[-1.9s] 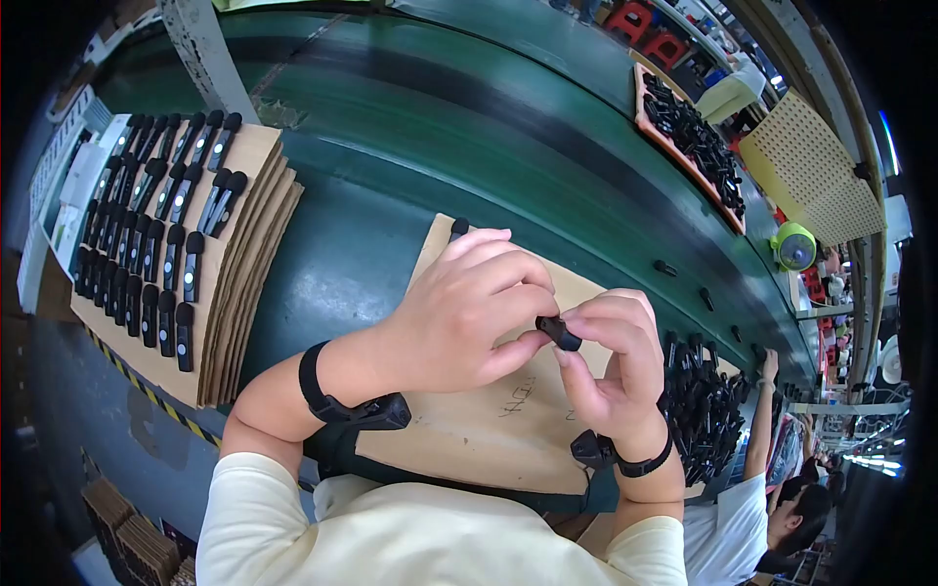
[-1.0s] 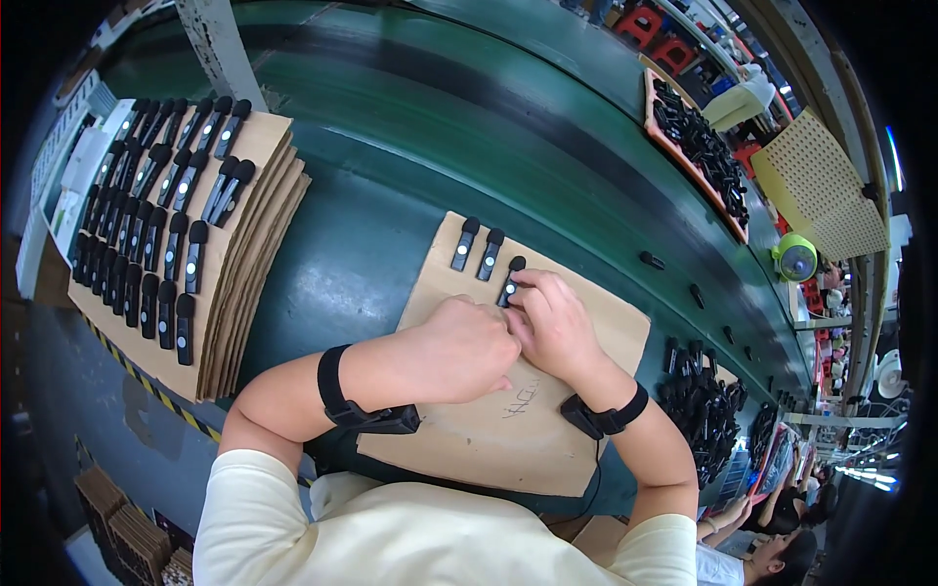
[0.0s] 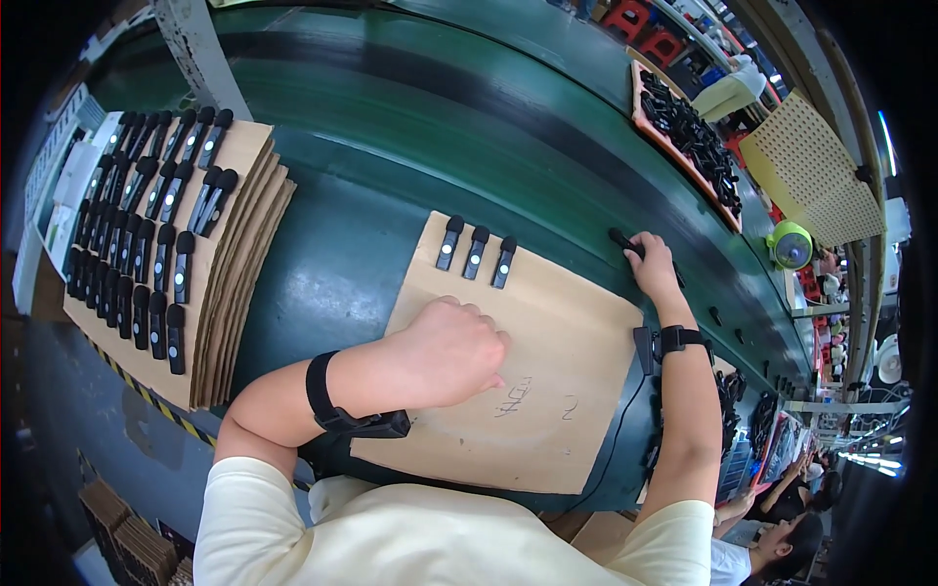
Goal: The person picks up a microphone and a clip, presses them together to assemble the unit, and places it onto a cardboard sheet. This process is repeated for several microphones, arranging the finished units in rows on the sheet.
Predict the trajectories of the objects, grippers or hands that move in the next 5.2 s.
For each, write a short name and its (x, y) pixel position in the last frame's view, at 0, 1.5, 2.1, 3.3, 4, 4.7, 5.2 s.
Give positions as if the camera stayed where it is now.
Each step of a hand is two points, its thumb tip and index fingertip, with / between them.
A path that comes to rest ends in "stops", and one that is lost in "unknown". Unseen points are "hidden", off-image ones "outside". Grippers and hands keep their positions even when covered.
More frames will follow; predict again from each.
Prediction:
black mini microphone: (626, 242) (565, 344) (544, 294) (522, 268) stops
black mini microphone: (697, 295) (697, 295) (697, 295) (600, 213) (566, 309) (561, 334) (560, 341)
left hand: (488, 385)/(475, 354) (533, 351)/(552, 323) (500, 361)/(490, 331) (487, 382)/(478, 354) (538, 323)/(555, 284) (536, 345)/(561, 316) (536, 352)/(556, 325)
right hand: (629, 254)/(634, 237) (564, 351)/(585, 328) (552, 304)/(558, 282) (599, 238)/(605, 219) (586, 327)/(589, 295) (576, 351)/(590, 315) (573, 352)/(594, 325)

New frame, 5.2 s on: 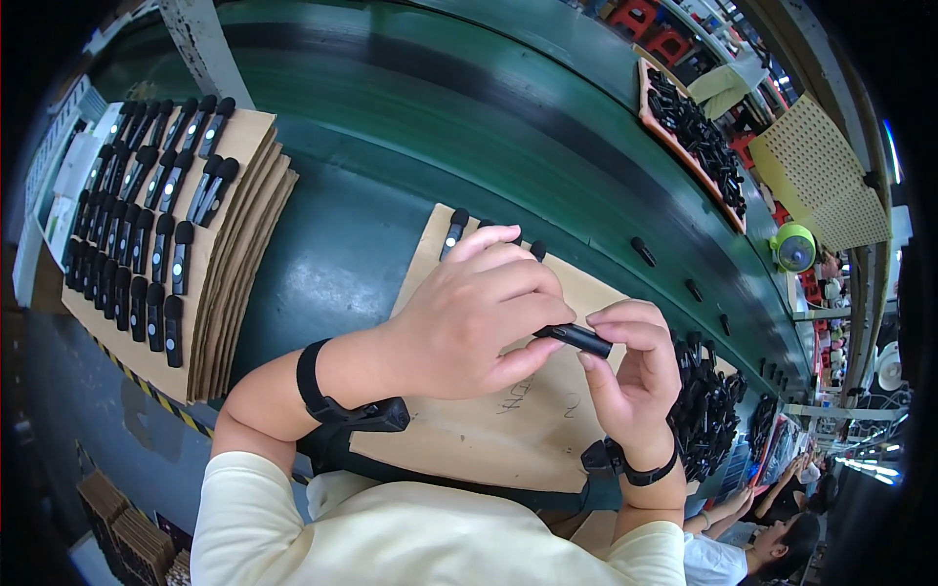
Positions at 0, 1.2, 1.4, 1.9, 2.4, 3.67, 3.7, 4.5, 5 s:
black mini microphone: (575, 338) (554, 276) stops
black mini microphone: (643, 252) (643, 252) (643, 252) (602, 222) (565, 320) (593, 292) (592, 290) (577, 286) (577, 286)
black mini microphone: (693, 290) (693, 290) (693, 290) (693, 290) (693, 290) (693, 290) (693, 290) (693, 290) (596, 211)
left hand: (541, 349)/(562, 321) (495, 379)/(488, 354) (494, 379)/(485, 353) (510, 366)/(510, 334) (546, 337)/(565, 299) (519, 365)/(520, 335) (516, 369)/(515, 339) (498, 380)/(493, 352) (501, 380)/(494, 354)
right hand: (579, 349)/(601, 322) (555, 308)/(557, 290) (577, 283)/(581, 261) (616, 244)/(618, 230) (585, 348)/(598, 314) (597, 311)/(607, 291) (598, 308)/(607, 289) (585, 311)/(588, 296) (604, 220)/(608, 205)

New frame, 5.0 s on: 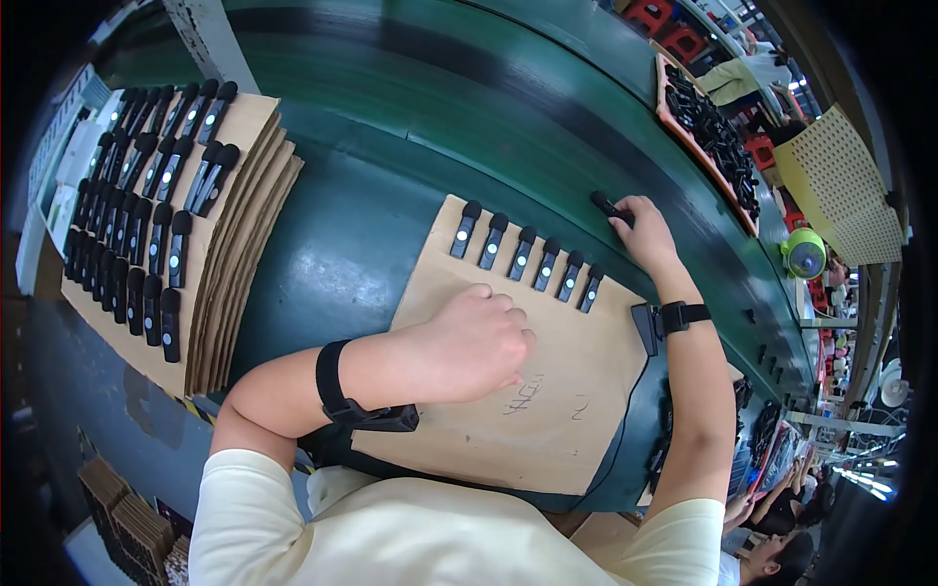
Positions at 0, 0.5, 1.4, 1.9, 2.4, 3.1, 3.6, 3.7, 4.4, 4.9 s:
black mini microphone: (611, 208) (599, 318) (600, 348) (593, 358) (628, 310) (610, 298) stops
black mini microphone: (720, 315) (720, 315) (720, 315) (720, 315) (720, 315) (720, 315) (720, 315) (592, 199) (611, 316) (621, 370)
left hand: (508, 380)/(502, 352) (559, 337)/(591, 289) (556, 348)/(579, 323) (554, 353)/(572, 328) (518, 380)/(526, 348) (504, 386)/(505, 354) (502, 386)/(502, 355) (501, 387)/(502, 355) (548, 320)/(583, 278) (561, 371)/(587, 337)
right hand: (618, 217)/(622, 202) (600, 329)/(611, 304) (585, 358)/(611, 336) (580, 364)/(598, 345) (630, 325)/(640, 307) (605, 327)/(611, 316) (616, 250)/(615, 234) (604, 234)/(600, 218) (610, 354)/(605, 342) (593, 379)/(616, 354)

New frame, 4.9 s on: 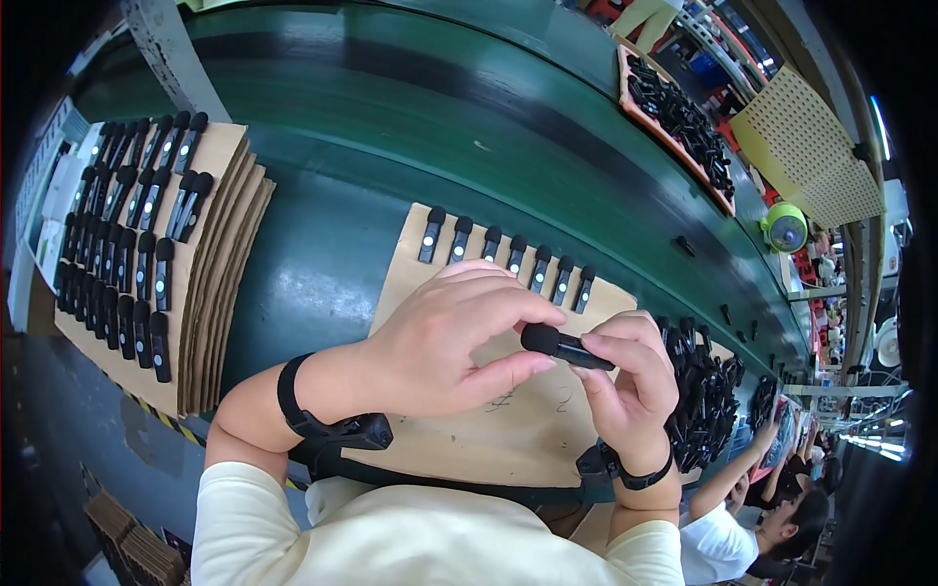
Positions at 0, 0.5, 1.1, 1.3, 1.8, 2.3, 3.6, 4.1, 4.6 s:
black mini microphone: (566, 347) (552, 344) (549, 349) (555, 359) (607, 321) (593, 319) (601, 300) stops
black mini microphone: (684, 246) (684, 246) (684, 246) (684, 246) (684, 246) (684, 246) (628, 208) (578, 367) (583, 384)
left hand: (532, 362)/(552, 325) (532, 360)/(551, 325) (530, 362)/(543, 333) (531, 366)/(540, 339) (499, 384)/(502, 351) (484, 384)/(481, 352) (485, 388)/(481, 355) (533, 389)/(565, 343) (536, 401)/(554, 367)
right hand: (567, 368)/(585, 340) (558, 361)/(582, 331) (556, 360)/(579, 349) (559, 369)/(580, 351) (613, 336)/(617, 318) (594, 350)/(599, 337) (634, 222)/(635, 207) (581, 385)/(572, 360) (554, 403)/(575, 374)

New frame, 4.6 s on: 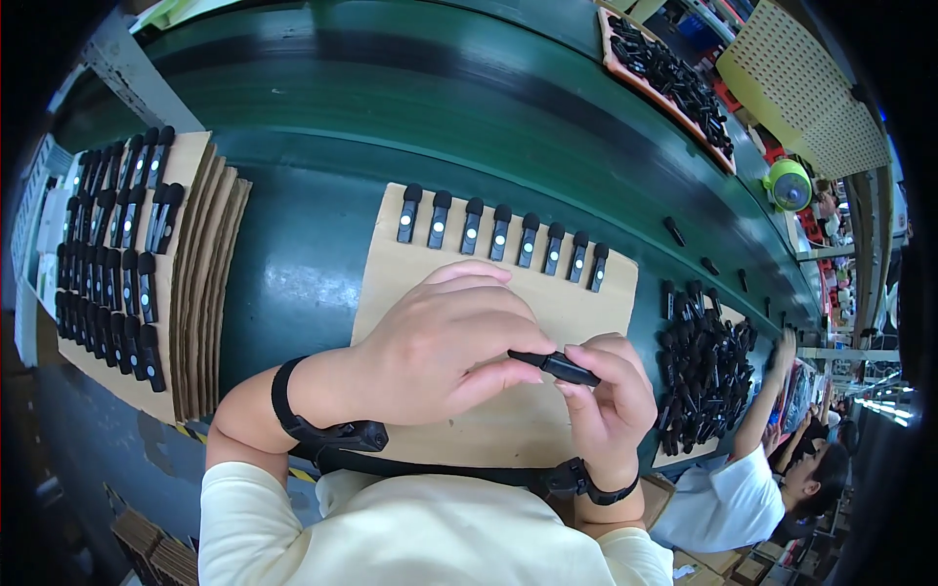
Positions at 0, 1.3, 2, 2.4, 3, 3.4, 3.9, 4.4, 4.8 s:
black mini microphone: (557, 366) (545, 364) (614, 322) (615, 295) (618, 276) stops
black mini microphone: (674, 231) (674, 231) (674, 231) (674, 231) (674, 231) (674, 231) (595, 163) (636, 196) (575, 430)
black mini microphone: (709, 267) (709, 267) (709, 267) (709, 267) (709, 267) (661, 230) (604, 173) (656, 220) (731, 536)
left hand: (527, 380)/(543, 343) (523, 375)/(544, 348) (495, 378)/(504, 340) (471, 374)/(482, 334) (470, 377)/(481, 336) (475, 378)/(477, 341) (479, 380)/(478, 342) (499, 354)/(524, 298) (513, 423)/(531, 385)
right hand: (549, 381)/(569, 349) (540, 379)/(567, 358) (621, 333)/(629, 309) (614, 325)/(619, 315) (621, 302)/(625, 293) (657, 236)/(661, 220) (594, 184)/(596, 169) (605, 228)/(598, 205) (553, 424)/(559, 403)

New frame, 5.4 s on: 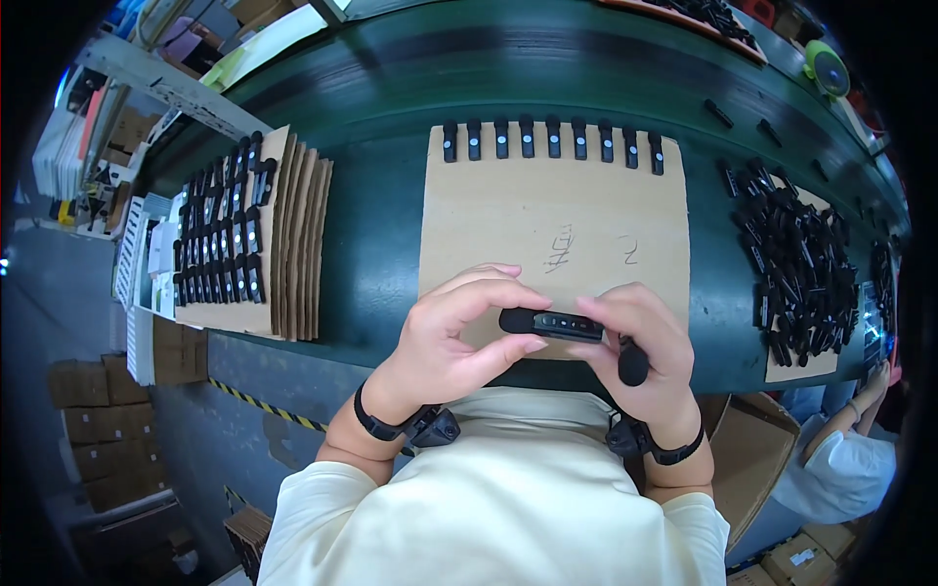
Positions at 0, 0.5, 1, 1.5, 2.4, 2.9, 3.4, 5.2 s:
black mini microphone: (551, 324) (602, 348) (591, 332) (415, 214) (451, 190) stops
black mini microphone: (632, 362) (711, 398) (691, 381) (539, 230) (549, 149) (526, 169) (496, 188) (413, 155)
left hand: (538, 346)/(538, 302) (565, 355)/(575, 318) (562, 339)/(584, 311) (424, 238)/(425, 216) (447, 229)/(450, 201) (480, 261)/(477, 216) (515, 302)/(510, 259) (428, 205)/(421, 180)
right hand: (572, 345)/(577, 316) (598, 358)/(613, 325) (595, 339)/(603, 321) (589, 301)/(596, 267) (611, 292)/(611, 258) (594, 307)/(578, 268) (539, 297)/(532, 258) (509, 224)/(503, 202)

